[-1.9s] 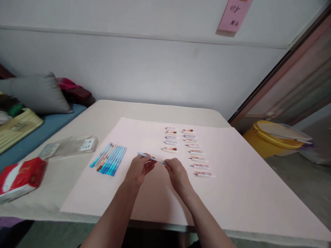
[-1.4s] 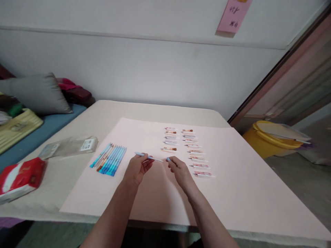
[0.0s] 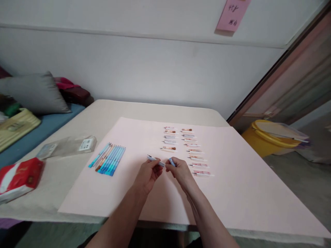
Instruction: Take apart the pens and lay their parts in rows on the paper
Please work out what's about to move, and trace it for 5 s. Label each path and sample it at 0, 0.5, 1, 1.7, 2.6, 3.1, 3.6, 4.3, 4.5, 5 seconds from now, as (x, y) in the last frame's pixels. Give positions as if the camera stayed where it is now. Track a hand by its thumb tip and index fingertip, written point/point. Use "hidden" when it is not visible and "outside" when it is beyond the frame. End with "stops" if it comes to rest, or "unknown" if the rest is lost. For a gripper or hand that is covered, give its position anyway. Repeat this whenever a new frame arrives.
blue pen: (161, 163) (163, 165) (164, 165) (162, 163) (163, 163) (167, 164) (170, 160) (170, 155) stops
left hand: (159, 159)/(158, 159) (163, 164)/(163, 163) (168, 166)/(167, 165) (167, 164)/(166, 164) (165, 164)/(164, 162) (162, 160)/(160, 161) (164, 158)/(164, 157) (165, 154)/(163, 151) (161, 155)/(160, 152) (162, 157)/(164, 151)
right hand: (167, 165)/(167, 168) (171, 163)/(168, 165) (168, 164)/(162, 162) (169, 164)/(163, 162) (167, 167)/(161, 160) (169, 166)/(164, 161) (175, 161)/(170, 158) (178, 158)/(172, 152) (181, 157)/(174, 151) (182, 158)/(176, 153)

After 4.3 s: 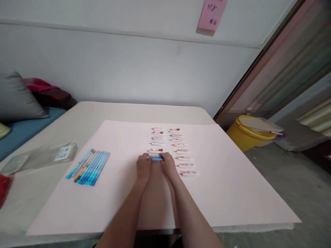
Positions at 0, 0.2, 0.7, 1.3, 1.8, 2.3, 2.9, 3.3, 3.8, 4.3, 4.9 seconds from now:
blue pen: (101, 169) (101, 169) (101, 169) (101, 169) (101, 169) (101, 169) (101, 169) (101, 169) (101, 169) (101, 169) (115, 169)
left hand: (150, 157)/(150, 154) (147, 158)/(146, 155) (148, 160)/(150, 154) (150, 160)/(152, 157) (150, 161)/(152, 156) (146, 162)/(149, 154) (146, 166)/(148, 159) (147, 166)/(149, 159) (144, 168)/(145, 161) (119, 171)/(118, 168) (115, 171)/(115, 172)
right hand: (164, 160)/(158, 154) (167, 159)/(160, 154) (168, 160)/(163, 155) (165, 160)/(159, 156) (164, 160)/(160, 157) (174, 154)/(170, 150) (167, 161)/(163, 157) (166, 161)/(163, 158) (164, 162)/(162, 159) (159, 170)/(157, 167) (148, 179)/(146, 176)

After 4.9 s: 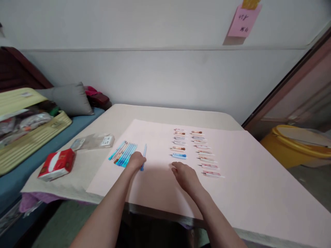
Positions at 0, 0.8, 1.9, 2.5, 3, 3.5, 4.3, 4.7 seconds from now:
blue pen: (144, 158) (163, 160) (165, 157) (164, 157) (165, 156) (165, 158) (162, 157) (161, 156)
left hand: (145, 159)/(145, 160) (158, 149)/(161, 148) (161, 148)/(164, 148) (162, 148)/(163, 152) (164, 150)/(165, 154) (165, 150)/(162, 154) (158, 147)/(156, 148) (153, 147)/(151, 148)
right hand: (175, 168)/(172, 167) (165, 161)/(163, 163) (166, 157)/(165, 164) (165, 160)/(164, 166) (166, 158)/(166, 166) (166, 161)/(168, 168) (167, 160)/(166, 167) (171, 157)/(171, 163)

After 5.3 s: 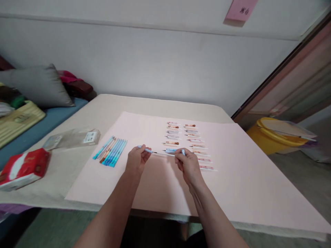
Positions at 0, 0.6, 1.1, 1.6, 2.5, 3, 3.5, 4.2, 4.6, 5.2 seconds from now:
blue pen: (159, 153) (162, 156) (167, 163) (169, 164) (165, 158) (167, 158) (169, 161) (174, 159) stops
left hand: (146, 145)/(144, 147) (156, 150)/(154, 151) (164, 157)/(162, 156) (168, 158)/(167, 157) (164, 154)/(162, 153) (167, 157)/(164, 154) (165, 156)/(167, 155) (166, 157)/(169, 158) (166, 157)/(169, 159) (165, 163)/(166, 160)
right hand: (177, 156)/(177, 154) (168, 159)/(168, 160) (171, 153)/(166, 156) (167, 154)/(162, 155) (169, 156)/(165, 154) (170, 160)/(169, 156) (172, 163)/(171, 158) (188, 162)/(185, 163) (187, 165)/(183, 165) (189, 161)/(184, 161)

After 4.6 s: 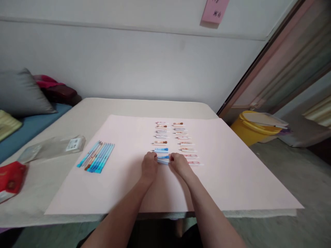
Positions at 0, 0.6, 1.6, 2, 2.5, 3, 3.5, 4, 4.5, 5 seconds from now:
left hand: (155, 157)/(158, 158) (154, 163)/(154, 161) (156, 161)/(157, 160) (155, 160)/(157, 159) (155, 161)/(158, 160) (154, 160)/(158, 159) (155, 160)/(158, 159) (152, 160)/(154, 158) (132, 156)/(132, 156) (105, 157)/(107, 157)
right hand: (175, 163)/(171, 163) (176, 159)/(172, 159) (175, 158)/(169, 159) (174, 160)/(169, 162) (178, 156)/(172, 157) (180, 153)/(174, 154) (178, 154)/(173, 155) (176, 154)/(171, 156) (168, 155)/(164, 158) (157, 160)/(153, 161)

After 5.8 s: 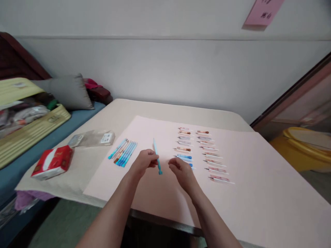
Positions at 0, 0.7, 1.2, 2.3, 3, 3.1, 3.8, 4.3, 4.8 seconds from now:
teal pen: (157, 158) (172, 168) (169, 165) (175, 168) (177, 168) (177, 168) (175, 165) (173, 162) (170, 162)
left hand: (158, 156)/(156, 158) (165, 151)/(166, 152) (167, 152)/(165, 157) (169, 152)/(168, 155) (169, 152)/(170, 154) (169, 153)/(171, 153) (168, 152)/(168, 154) (167, 151)/(165, 154) (164, 152)/(162, 154)
right hand: (171, 165)/(169, 165) (171, 161)/(166, 166) (167, 165)/(167, 172) (171, 162)/(170, 167) (173, 160)/(171, 166) (174, 160)/(172, 166) (174, 160)/(172, 166) (175, 164)/(174, 164) (175, 167)/(174, 171)

